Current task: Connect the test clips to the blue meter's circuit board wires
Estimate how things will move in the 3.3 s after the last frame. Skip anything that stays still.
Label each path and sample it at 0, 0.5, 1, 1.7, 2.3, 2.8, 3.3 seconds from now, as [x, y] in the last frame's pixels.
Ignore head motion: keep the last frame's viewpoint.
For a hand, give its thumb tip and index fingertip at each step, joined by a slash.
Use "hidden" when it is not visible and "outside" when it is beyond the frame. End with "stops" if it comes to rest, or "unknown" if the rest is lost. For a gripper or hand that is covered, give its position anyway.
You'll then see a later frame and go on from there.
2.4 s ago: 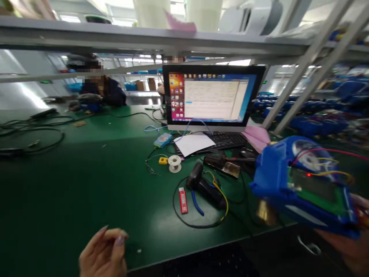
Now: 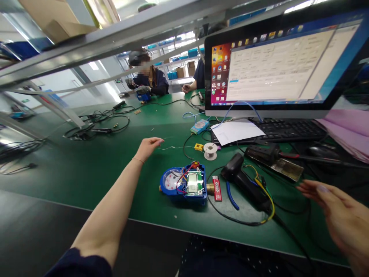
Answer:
test clip cable with yellow and green leads: [262, 187] [262, 187] [262, 187] [262, 187] [266, 184] [214, 249] [202, 243]
thin strand of solder wire: [171, 147] [170, 161] stops
left hand: [163, 142]/[162, 142] [179, 181]/[176, 178] [174, 184]/[172, 187] [230, 220]/[236, 216] [250, 225]/[254, 215] [195, 213]/[205, 207] [186, 204]/[191, 200]
right hand: [313, 188]/[308, 186] [307, 173]/[308, 171] [293, 163]/[296, 161] [290, 159]/[293, 160] [265, 186]/[272, 194] [226, 264]/outside [219, 260]/[214, 252]

